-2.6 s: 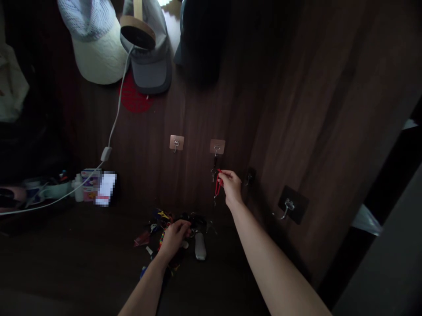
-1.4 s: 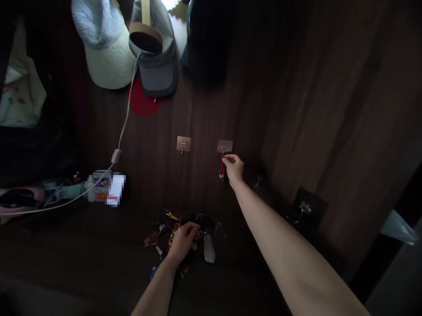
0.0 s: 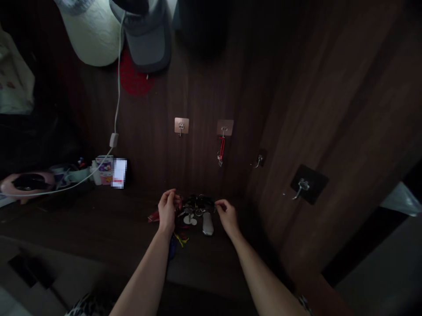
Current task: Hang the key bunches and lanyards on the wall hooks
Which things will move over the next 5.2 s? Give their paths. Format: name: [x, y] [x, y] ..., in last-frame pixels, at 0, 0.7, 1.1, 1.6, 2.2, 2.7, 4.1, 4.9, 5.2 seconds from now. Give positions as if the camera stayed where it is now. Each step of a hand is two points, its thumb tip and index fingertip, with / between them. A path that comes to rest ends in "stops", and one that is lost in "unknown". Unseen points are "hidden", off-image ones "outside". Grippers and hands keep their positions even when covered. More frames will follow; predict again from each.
multicolour braided cord keychain: [179, 233] [179, 233] [180, 225] [193, 226] [197, 205] [198, 205] [211, 197] [223, 140] [225, 141]
left hand: [174, 192]/[175, 191] [174, 207]/[171, 210] [176, 205]/[175, 204] [190, 214]/[192, 209] [185, 206]/[185, 212] [177, 203]/[186, 200] [179, 201]/[183, 201] [175, 202]/[177, 201] [176, 203]/[179, 203]
right hand: [218, 205]/[215, 205] [210, 210]/[205, 211] [210, 208]/[204, 208] [194, 208]/[194, 210] [202, 200]/[203, 199] [204, 200]/[204, 200] [210, 188]/[211, 185] [219, 135]/[221, 131] [225, 134]/[229, 132]

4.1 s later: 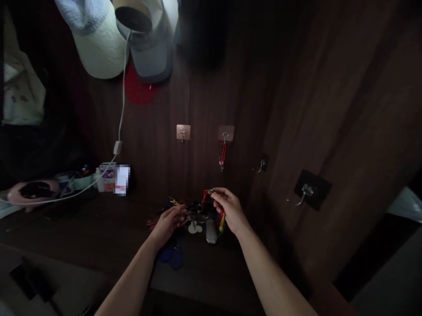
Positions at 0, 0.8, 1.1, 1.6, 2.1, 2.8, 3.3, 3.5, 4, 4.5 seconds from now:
multicolour braided cord keychain: [214, 204] [225, 146] [227, 146] [229, 154] [228, 160] stops
left hand: [182, 208]/[185, 207] [178, 208]/[179, 207] [179, 209]/[182, 209] [181, 210]/[183, 213] [181, 210]/[183, 214] [182, 211]/[184, 215] [182, 212]/[183, 213] [179, 213]/[182, 212] [177, 214]/[182, 209] [188, 219]/[190, 220]
right hand: [213, 194]/[213, 191] [220, 141]/[222, 137] [227, 140]/[230, 137] [229, 150]/[233, 149] [226, 176]/[230, 173] [221, 204]/[220, 202] [219, 214]/[216, 213] [220, 214]/[216, 213] [219, 216]/[213, 214] [215, 217]/[209, 215]

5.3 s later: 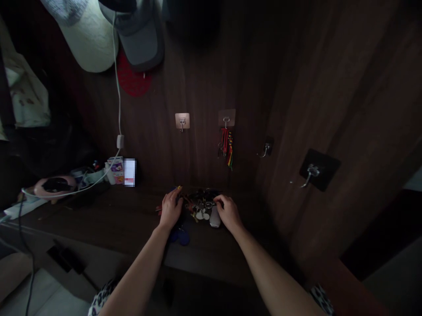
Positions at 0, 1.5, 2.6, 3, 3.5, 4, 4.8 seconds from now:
yellow cord key with blue fob: [179, 190] [196, 200] [204, 200] [204, 197] [206, 197] [219, 176] [226, 135]
left hand: [181, 198]/[183, 189] [197, 207]/[198, 197] [189, 200]/[198, 203] [196, 205]/[196, 195] [195, 204]/[195, 203] [189, 199]/[192, 202] [188, 199]/[192, 206]
right hand: [219, 203]/[213, 202] [199, 202]/[199, 203] [211, 194]/[211, 192] [213, 192]/[214, 192] [213, 190]/[212, 193] [225, 168]/[222, 167] [231, 134]/[226, 120]

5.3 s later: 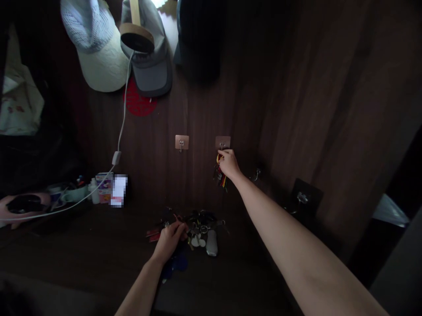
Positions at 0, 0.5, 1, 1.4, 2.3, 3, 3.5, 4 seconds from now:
key on thin red string: hidden hidden hidden hidden [186, 230] [186, 230] [191, 229] [203, 228]
key bunch with grey fob: [206, 239] [206, 239] [206, 239] [206, 239] [206, 239] hidden hidden [221, 245]
left hand: [185, 224]/[188, 232] [185, 224]/[188, 232] [185, 224]/[188, 232] [184, 223]/[187, 229] [159, 215]/[161, 214] [150, 219]/[149, 214] [142, 223]/[141, 216] [163, 226]/[164, 223]
right hand: [222, 159]/[216, 151] [223, 162]/[220, 149] [225, 187]/[221, 177] [223, 215]/[218, 207] [219, 223]/[212, 219] [187, 251]/[181, 240] [199, 234]/[197, 239] [213, 224]/[213, 232]

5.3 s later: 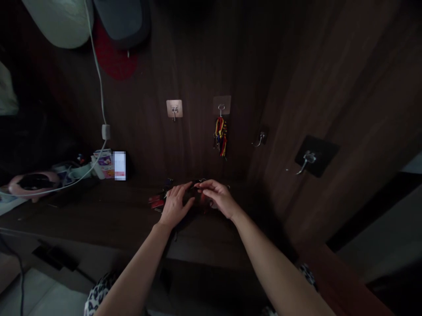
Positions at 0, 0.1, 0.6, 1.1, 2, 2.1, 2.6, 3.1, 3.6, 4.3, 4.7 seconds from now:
key on thin red string: [199, 191] [195, 193] [187, 203] [206, 192] [196, 199] [194, 199] [191, 197] [204, 189] [219, 186] [224, 169] [227, 134]
left hand: [192, 198]/[192, 186] [191, 197]/[192, 192] [180, 193]/[182, 192] [191, 197]/[191, 194] [194, 200]/[192, 201] [191, 197]/[191, 199] [186, 193]/[185, 196] [177, 188]/[180, 193] [166, 186]/[170, 190] [167, 187]/[171, 192] [168, 187]/[172, 193]
right hand: [204, 192]/[202, 187] [202, 195]/[198, 190] [209, 204]/[206, 202] [207, 187]/[207, 190] [195, 194]/[195, 197] [194, 196]/[194, 196] [194, 200]/[194, 199] [205, 185]/[207, 187] [219, 178]/[220, 181] [225, 162]/[228, 163] [230, 125]/[232, 123]

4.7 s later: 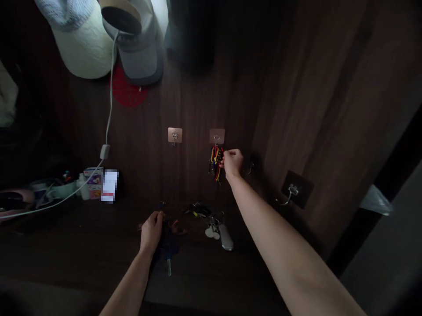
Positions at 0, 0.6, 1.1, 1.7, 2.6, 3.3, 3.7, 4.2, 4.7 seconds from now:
key on thin red string: [222, 162] [215, 152] [216, 157] stops
reddish-brown strap lanyard: [174, 227] [174, 227] [174, 227] [174, 227] [174, 227] [176, 223] [173, 218] [179, 216] [179, 217]
left hand: [162, 212]/[165, 218] [162, 212]/[165, 219] [161, 213]/[165, 219] [162, 212]/[166, 219] [158, 219]/[166, 214] [170, 221]/[175, 220] [163, 212]/[166, 208] [158, 212]/[159, 207] [162, 216]/[166, 212]
right hand: [225, 154]/[226, 152] [220, 146]/[218, 145] [219, 154]/[217, 155] [215, 182]/[217, 178] [181, 239]/[175, 230] [193, 231]/[183, 216] [185, 238]/[181, 224] [192, 219]/[191, 225] [196, 218]/[197, 217]

